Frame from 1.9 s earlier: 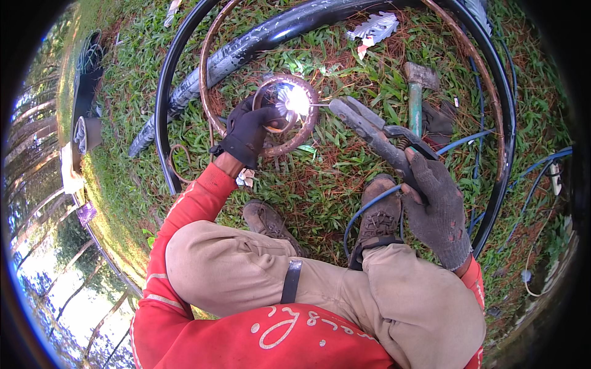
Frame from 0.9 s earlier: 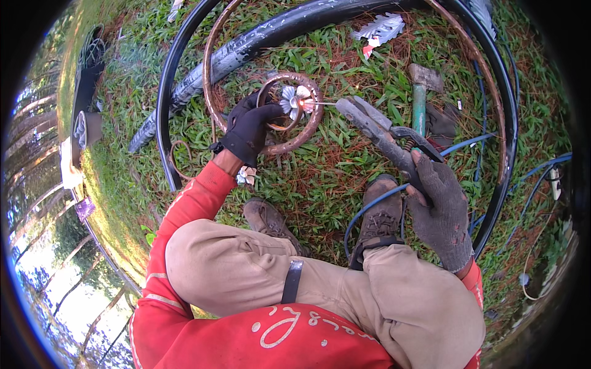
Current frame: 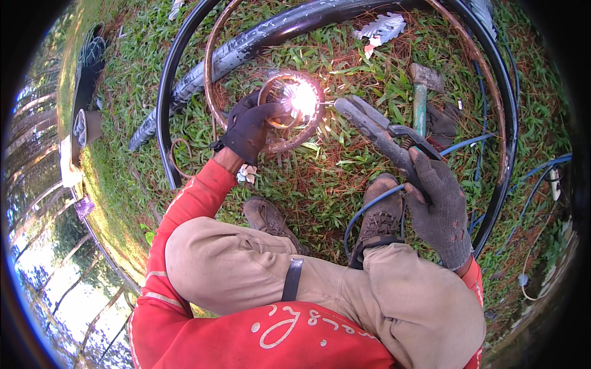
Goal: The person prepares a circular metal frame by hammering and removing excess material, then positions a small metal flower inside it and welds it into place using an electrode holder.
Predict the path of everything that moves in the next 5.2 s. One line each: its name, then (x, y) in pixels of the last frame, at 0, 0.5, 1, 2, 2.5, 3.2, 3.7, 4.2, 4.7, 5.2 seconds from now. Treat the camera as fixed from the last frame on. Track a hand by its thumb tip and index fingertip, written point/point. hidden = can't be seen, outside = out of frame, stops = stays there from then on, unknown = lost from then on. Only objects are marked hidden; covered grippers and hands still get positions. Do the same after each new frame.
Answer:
welding electrode holder: (386, 138) (403, 127) (443, 112) (432, 118) (390, 120) (298, 137) (302, 139) (304, 139) (309, 134) (285, 126)
left hand: (280, 103)/(282, 92) (282, 105)/(284, 93) (285, 106)/(283, 96) (284, 102)/(284, 95) (277, 91)/(274, 83) (233, 91)/(237, 82) stops
right hand: (413, 189)/(414, 148) (423, 183)/(431, 143) (446, 177)/(465, 142) (438, 180)/(458, 145) (439, 200)/(431, 145) (365, 207)/(294, 155) (363, 201)/(298, 151) (364, 197)/(298, 147) (369, 192)/(306, 141) (348, 191)/(281, 147)

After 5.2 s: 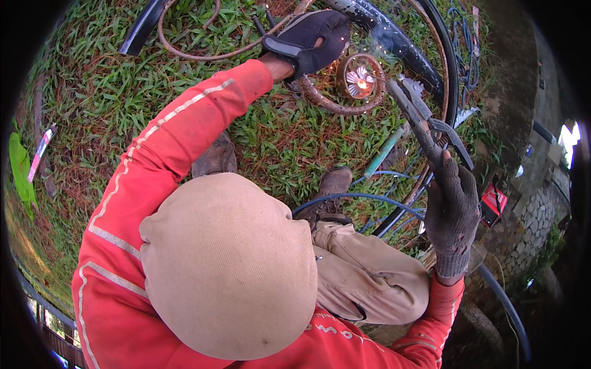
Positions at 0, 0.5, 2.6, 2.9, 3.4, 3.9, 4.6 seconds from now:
left hand: (349, 32)/(346, 26) (345, 31)/(339, 31) (354, 24)/(372, 7) (346, 24)/outside (347, 30)/outside (347, 27)/outside (346, 22)/outside

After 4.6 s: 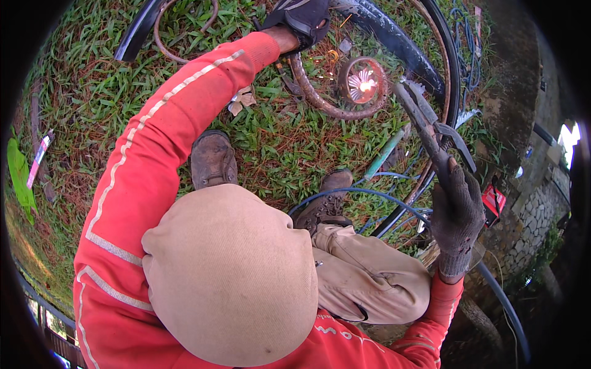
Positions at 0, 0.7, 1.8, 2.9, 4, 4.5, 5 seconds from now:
welding electrode holder: (429, 129) (419, 139) (417, 140) (442, 145) (433, 102) (423, 92) (418, 83)
small silver metal flower: hidden hidden hidden hidden (370, 86) (365, 86) (368, 73)
left hand: (346, 24)/outside (344, 19)/outside (343, 15)/outside (244, 104)/(266, 84) (405, 93)/(396, 71) (396, 82)/(386, 74) (385, 71)/(368, 61)
right hand: (443, 185)/(451, 158) (439, 188)/(443, 160) (438, 186)/(440, 157) (437, 173)/(439, 162) (407, 122)/(409, 114) (401, 107)/(402, 102) (400, 92)/(399, 88)

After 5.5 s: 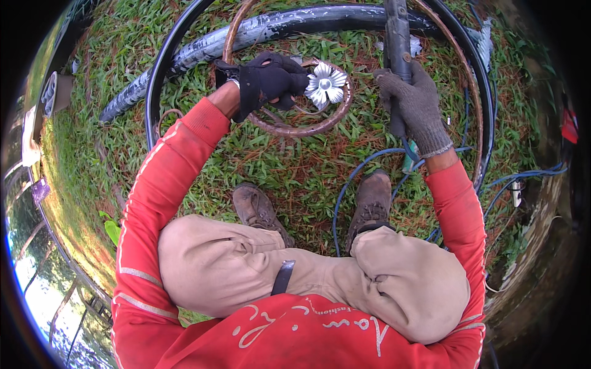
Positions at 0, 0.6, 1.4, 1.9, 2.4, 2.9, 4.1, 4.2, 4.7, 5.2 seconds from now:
welding electrode holder: (398, 51) (430, 89) (424, 100) (425, 106) (423, 108) (433, 108) (432, 114) (432, 116) (424, 147) (400, 159)
small silver metal flower: (325, 84) (326, 85) (325, 85) (326, 86) (325, 86) (294, 29) (327, 85) stops
left hand: (308, 78)/(307, 78) (313, 82)/(307, 87) (313, 82)/(309, 85) (310, 84)/(305, 86) (309, 85)/(306, 84) (273, 36)/(276, 38) (312, 82)/(308, 87) (311, 83)/(308, 87) (309, 80)/(307, 82) (310, 82)/(308, 82)
right hand: (381, 74)/(388, 69) (411, 126)/(418, 116) (409, 139)/(417, 127) (408, 146)/(418, 131) (407, 148)/(416, 140) (414, 147)/(422, 135) (413, 155)/(423, 143) (414, 158)/(425, 145) (430, 185)/(446, 163) (421, 192)/(428, 167)

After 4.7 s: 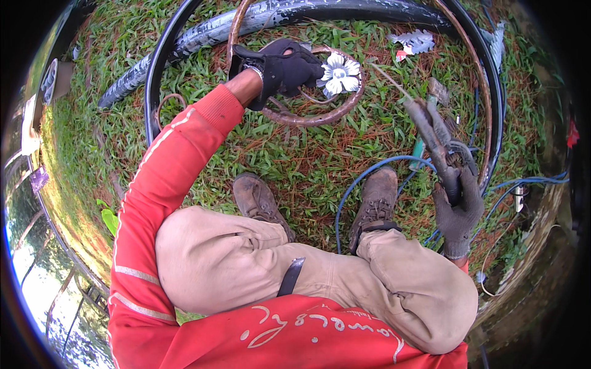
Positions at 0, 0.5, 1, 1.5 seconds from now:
welding electrode holder: (436, 146) (412, 156) (426, 141) (428, 140)
right hand: (440, 185)/(458, 164) (430, 191)/(440, 166) (432, 189)/(449, 163) (432, 185)/(449, 160)

